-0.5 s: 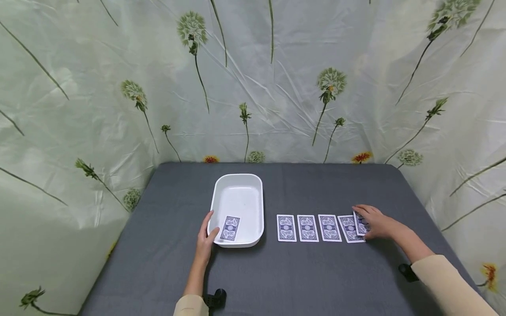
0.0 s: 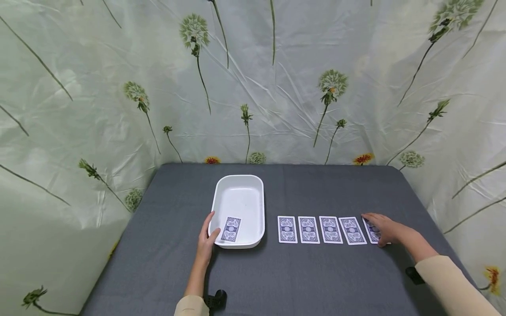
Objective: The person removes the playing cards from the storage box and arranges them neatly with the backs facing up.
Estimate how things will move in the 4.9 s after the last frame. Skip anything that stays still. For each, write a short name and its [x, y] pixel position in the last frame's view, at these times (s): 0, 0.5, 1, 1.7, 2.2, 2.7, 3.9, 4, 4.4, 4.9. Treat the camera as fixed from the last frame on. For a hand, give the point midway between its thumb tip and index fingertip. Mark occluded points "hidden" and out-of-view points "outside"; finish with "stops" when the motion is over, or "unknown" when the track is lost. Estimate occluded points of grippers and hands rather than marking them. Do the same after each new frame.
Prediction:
blue-backed playing card: [231, 229] [231, 229] [231, 229] [231, 229] [230, 230] [230, 230] [229, 230] [230, 230] [235, 225] [263, 209]
right hand: [371, 233] [359, 226] [302, 212] [231, 222] [223, 230] [223, 231] [220, 233] [221, 233] [225, 230] [253, 215]

